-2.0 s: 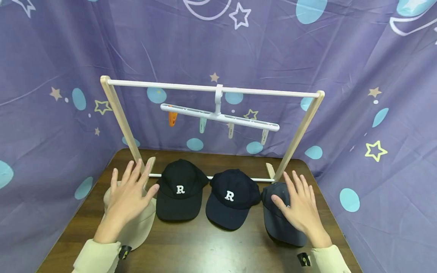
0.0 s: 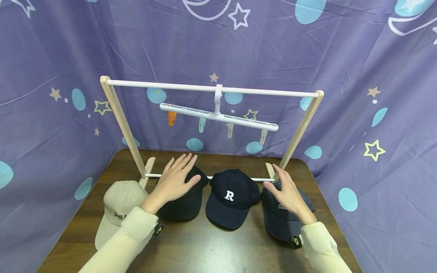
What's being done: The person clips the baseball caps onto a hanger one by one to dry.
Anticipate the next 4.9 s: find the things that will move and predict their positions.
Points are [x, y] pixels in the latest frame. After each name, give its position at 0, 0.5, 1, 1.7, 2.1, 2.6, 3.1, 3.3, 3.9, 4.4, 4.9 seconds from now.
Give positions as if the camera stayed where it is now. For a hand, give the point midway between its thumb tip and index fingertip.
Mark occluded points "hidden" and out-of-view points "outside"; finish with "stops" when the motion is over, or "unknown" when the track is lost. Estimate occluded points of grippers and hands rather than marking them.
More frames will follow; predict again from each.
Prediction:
left hand: [193, 166] [201, 167] [210, 165] [218, 165] [221, 167] [223, 170] [225, 173] [225, 175] [227, 176] [229, 176] [232, 175]
right hand: [264, 173] [261, 171] [257, 171] [250, 172] [247, 174] [244, 176] [239, 180] [239, 180] [239, 178] [239, 176] [241, 174]

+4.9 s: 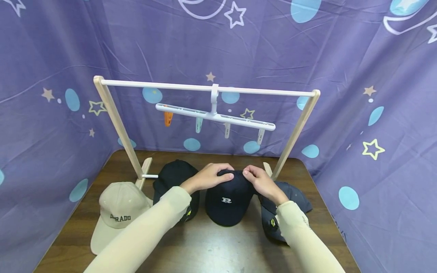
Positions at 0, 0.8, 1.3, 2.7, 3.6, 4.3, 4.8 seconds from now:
navy baseball cap with white R: [228, 197] [236, 191] [238, 186] [248, 175] [243, 174] stops
left hand: [230, 175] [235, 167] [236, 161] [243, 150] stops
right hand: [238, 174] [243, 166] [247, 163] [258, 154] [256, 126] [253, 133] [253, 136]

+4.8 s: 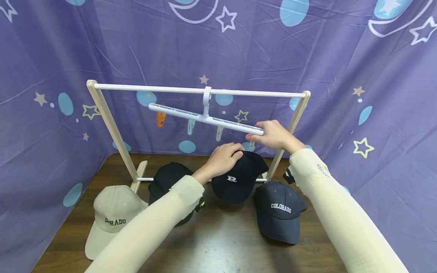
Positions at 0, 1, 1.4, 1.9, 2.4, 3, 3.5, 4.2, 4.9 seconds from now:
right hand: [246, 137] [244, 140] [244, 141] [244, 141] [244, 141] [244, 142] [244, 144] stops

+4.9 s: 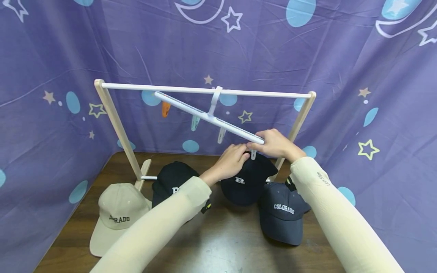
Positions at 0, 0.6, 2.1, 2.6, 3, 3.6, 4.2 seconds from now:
navy baseball cap with white R: [245, 178] [242, 180] [233, 178] [240, 174] stops
pale blue clip hanger: [210, 118] [211, 116] [207, 109] stops
left hand: [244, 154] [243, 155] [230, 154] [218, 150] [204, 149] [186, 150] [173, 156]
right hand: [247, 146] [247, 150] [245, 154] [246, 153] [246, 158] [233, 173] [219, 185]

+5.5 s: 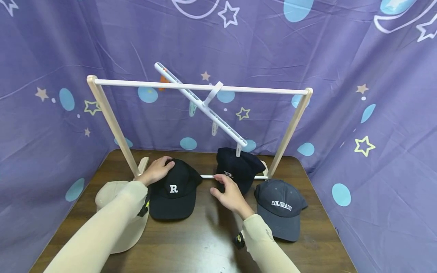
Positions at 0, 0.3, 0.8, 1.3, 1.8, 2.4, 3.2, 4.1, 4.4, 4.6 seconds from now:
black baseball cap with white R: [174, 190] [173, 190] [174, 191] [174, 192] [175, 193] [176, 193] [177, 193] [183, 193] [183, 196] [184, 198]
left hand: [167, 160] [166, 161] [166, 162] [166, 163] [168, 163] [171, 163] [180, 164] [188, 167] [191, 169] [191, 170]
right hand: [208, 183] [206, 183] [207, 182] [206, 181] [205, 180] [206, 179] [204, 176] [204, 168] [200, 167] [200, 168]

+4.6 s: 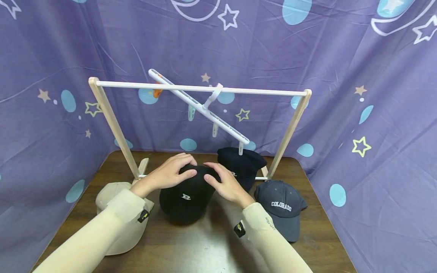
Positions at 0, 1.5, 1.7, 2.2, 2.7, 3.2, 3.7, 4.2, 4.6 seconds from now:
black baseball cap with white R: [186, 193] [195, 197] [195, 198] [195, 200] [199, 198] [202, 193] [201, 186] [202, 178] [204, 176]
left hand: [191, 171] [190, 173] [192, 174] [191, 177] [191, 175] [192, 168] [193, 161] [194, 153] [194, 150]
right hand: [200, 169] [201, 178] [201, 179] [202, 180] [204, 177] [204, 172] [206, 165] [208, 159] [208, 156]

